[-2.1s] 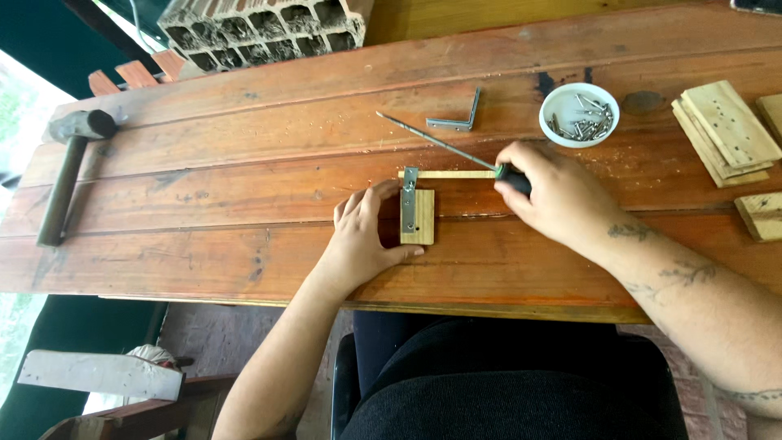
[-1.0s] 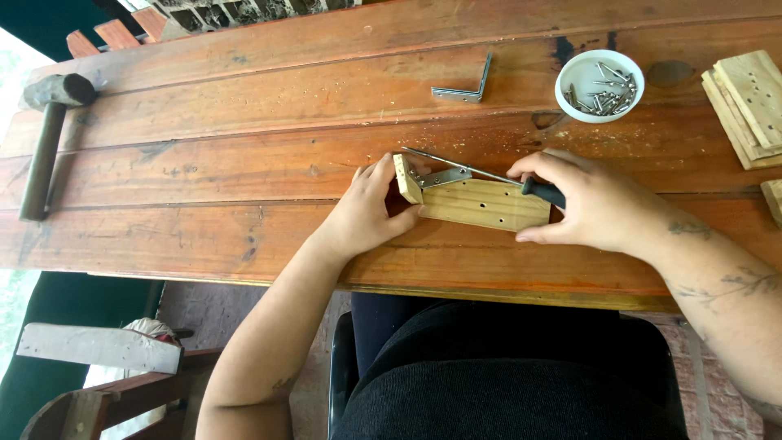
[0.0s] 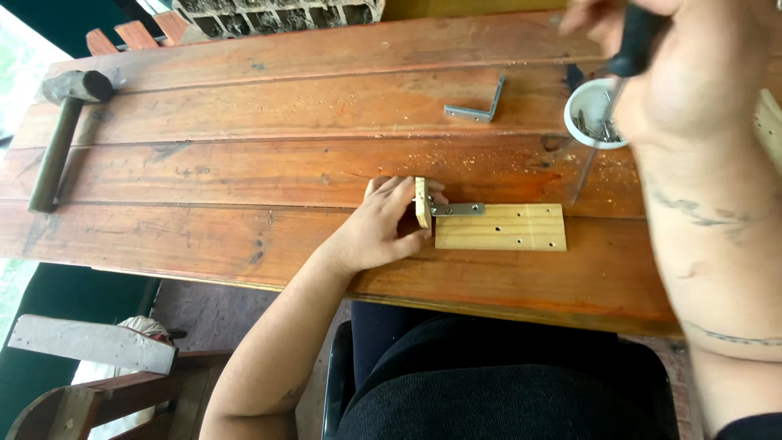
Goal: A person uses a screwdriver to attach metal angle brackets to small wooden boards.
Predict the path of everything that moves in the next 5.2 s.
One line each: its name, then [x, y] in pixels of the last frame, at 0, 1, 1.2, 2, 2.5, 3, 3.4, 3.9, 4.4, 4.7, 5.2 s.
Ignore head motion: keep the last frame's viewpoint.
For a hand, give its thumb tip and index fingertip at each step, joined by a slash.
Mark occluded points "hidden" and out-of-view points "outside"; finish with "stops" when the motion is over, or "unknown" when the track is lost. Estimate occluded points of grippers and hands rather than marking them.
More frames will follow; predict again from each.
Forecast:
long screwdriver with black and green handle: [611, 110] [464, 145] [459, 145] [471, 160] [492, 167] [460, 190] [496, 175] [465, 195] [482, 186] [505, 169] [497, 165]
two wooden boards joined by a metal bracket: [486, 224] [486, 224] [487, 225] [493, 216] [491, 224] [490, 227] [493, 227] [490, 234] [489, 234] [490, 230] [492, 204]
left hand: [425, 236]/[440, 203] [438, 238]/[442, 196] [439, 236]/[442, 194] [450, 255]/[440, 195] [445, 251]/[448, 198] [442, 253]/[458, 201] [442, 251]/[460, 202] [440, 254]/[460, 205] [439, 255]/[456, 204] [441, 266]/[457, 202] [448, 236]/[454, 183]
right hand: outside [479, 57]/[468, 65] [495, 61]/[448, 67] [523, 108]/[527, 124] [518, 153]/[568, 127] [519, 135]/[530, 164] [519, 163]/[561, 151] [537, 143]/[542, 172] [561, 168]/[548, 176] [529, 151]/[537, 149] [568, 140]/[593, 144]

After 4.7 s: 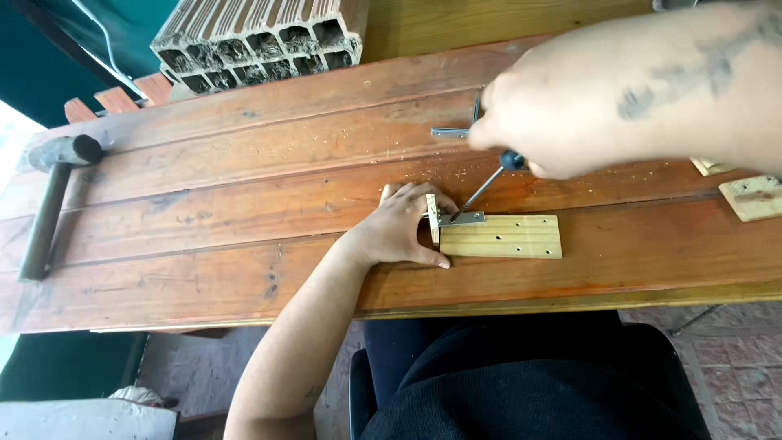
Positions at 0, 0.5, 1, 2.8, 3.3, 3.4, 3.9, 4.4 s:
long screwdriver with black and green handle: [499, 172] [493, 168] [506, 184] [477, 186] [471, 182] [470, 182] [465, 179] [483, 172]
two wooden boards joined by a metal bracket: [489, 233] [485, 210] [486, 218] stops
left hand: [450, 274]/[453, 213] [450, 246]/[448, 197] [450, 250]/[451, 206] [456, 252]/[453, 201] [457, 252]/[451, 197] [457, 252]/[451, 198] [455, 250]/[451, 197] [454, 247]/[455, 199]
right hand: [517, 153]/[523, 151] [550, 138]/[570, 139] [568, 145]/[573, 159] [561, 146]/[577, 152] unknown

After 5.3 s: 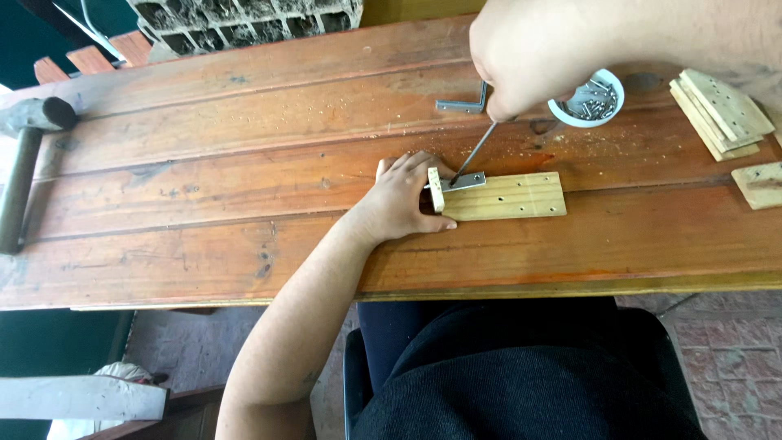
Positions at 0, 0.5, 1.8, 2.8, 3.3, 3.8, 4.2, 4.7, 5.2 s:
long screwdriver with black and green handle: [484, 138] [484, 133] [456, 119] [508, 169] [583, 201] [595, 256] [537, 254] [519, 232] [601, 242]
two wooden boards joined by a metal bracket: [494, 196] [493, 196] [484, 198] [486, 203] [486, 202] [486, 198] [486, 192] [482, 188] [469, 174]
left hand: [453, 228]/[455, 181] [455, 232]/[449, 183] [450, 226]/[445, 180] [444, 229]/[442, 182] [449, 236]/[446, 176] [449, 228]/[444, 183] [453, 234]/[441, 184] [450, 233]/[436, 182] [438, 214]/[430, 151]
right hand: [502, 110]/[543, 96] [517, 120]/[509, 102] [455, 54]/[425, 64] [590, 184]/[550, 154] [639, 215]/[630, 188] [648, 296]/[622, 256] [559, 295]/[550, 259] [550, 261]/[536, 241] [643, 279]/[627, 246]

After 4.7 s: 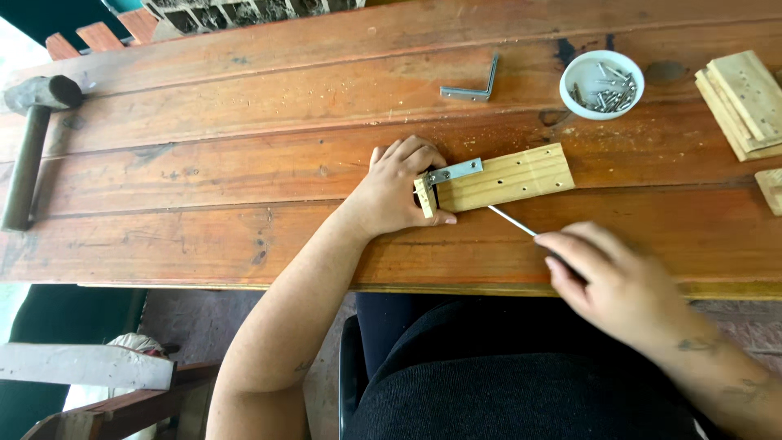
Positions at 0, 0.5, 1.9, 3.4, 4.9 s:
long screwdriver with black and green handle: [525, 230] [613, 243] [554, 231] [536, 222] [532, 226]
two wooden boards joined by a metal bracket: [489, 181] [477, 165] [484, 153] stops
left hand: [454, 227]/[441, 172] [442, 206]/[437, 140] [468, 248]/[450, 158] [475, 245]/[453, 146] [481, 246]/[460, 148]
right hand: [556, 261]/[543, 240] [654, 284]/[640, 249] [595, 267]/[586, 234] [589, 260]/[573, 239] [584, 263]/[562, 245]

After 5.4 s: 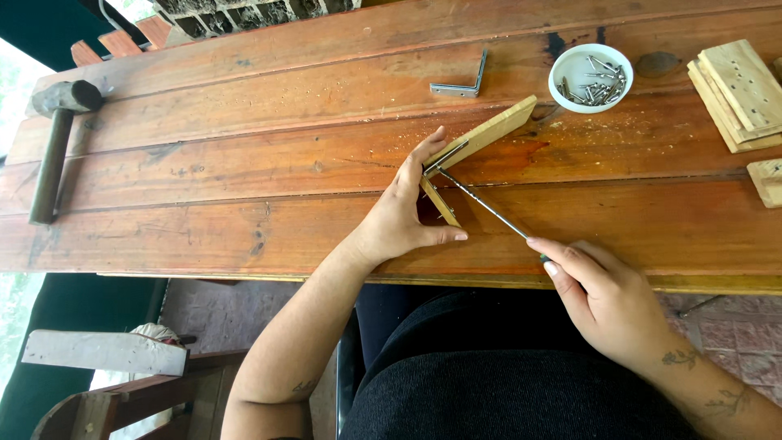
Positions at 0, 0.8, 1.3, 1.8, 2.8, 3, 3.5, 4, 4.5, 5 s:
long screwdriver with black and green handle: [507, 222] [514, 217] [552, 243] [555, 228] [502, 204] [500, 206] [498, 214] [491, 209] [497, 214] [497, 214]
two wooden boards joined by a metal bracket: [467, 145] [469, 177] [476, 179] [404, 99] [388, 137] [392, 137] [388, 135] [385, 141] [375, 144] [374, 144]
left hand: [466, 240]/[443, 143] [436, 165]/[437, 160] [452, 176]/[446, 161] [420, 132]/[434, 103] [396, 130]/[423, 100] [402, 136]/[430, 102] [400, 130]/[421, 108] [394, 136]/[404, 101] [378, 130]/[394, 108] [373, 132]/[386, 117]
right hand: [554, 269]/[532, 241] [552, 249]/[531, 222] [601, 276]/[580, 248] [600, 262]/[580, 231] [549, 228]/[531, 206] [543, 233]/[526, 211] [538, 238]/[522, 216] [534, 232]/[514, 215] [543, 235]/[527, 221] [538, 235]/[522, 220]

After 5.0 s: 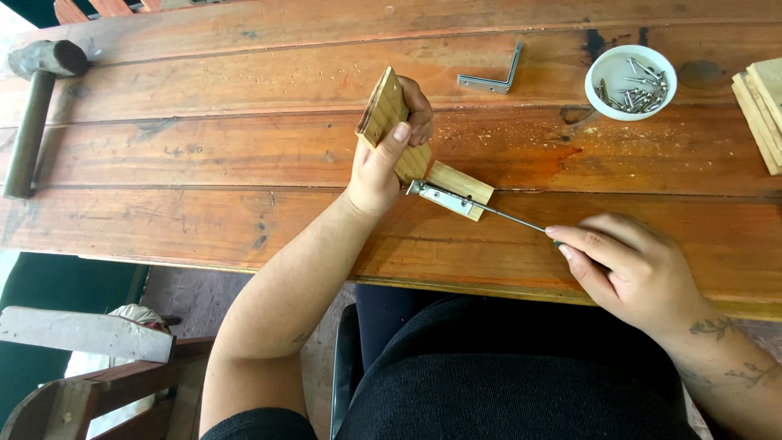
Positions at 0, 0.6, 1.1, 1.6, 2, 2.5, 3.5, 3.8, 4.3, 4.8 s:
long screwdriver with black and green handle: [523, 222] [515, 217] [520, 221] [526, 191] [522, 210] [526, 207] [527, 195] [521, 204] [515, 219] [522, 207]
two wooden boards joined by a metal bracket: [404, 141] [405, 143] [397, 144] [389, 136] [397, 143] [392, 140] [383, 136] [380, 134] [378, 136] [370, 136]
left hand: [407, 128]/[419, 111] [419, 139]/[419, 120] [413, 148]/[411, 122] [395, 125]/[397, 105] [414, 142]/[412, 121] [405, 134]/[400, 114] [387, 127]/[388, 103] [384, 127]/[382, 106] [390, 126]/[379, 103] [352, 119]/[357, 100]
right hand: [566, 248]/[551, 231] [567, 232]/[535, 222] [559, 249]/[530, 223] [566, 205]/[558, 192] [568, 230]/[561, 214] [563, 228]/[569, 202] [571, 216]/[575, 191] [568, 220]/[552, 211] [555, 246]/[546, 221] [563, 240]/[547, 235]

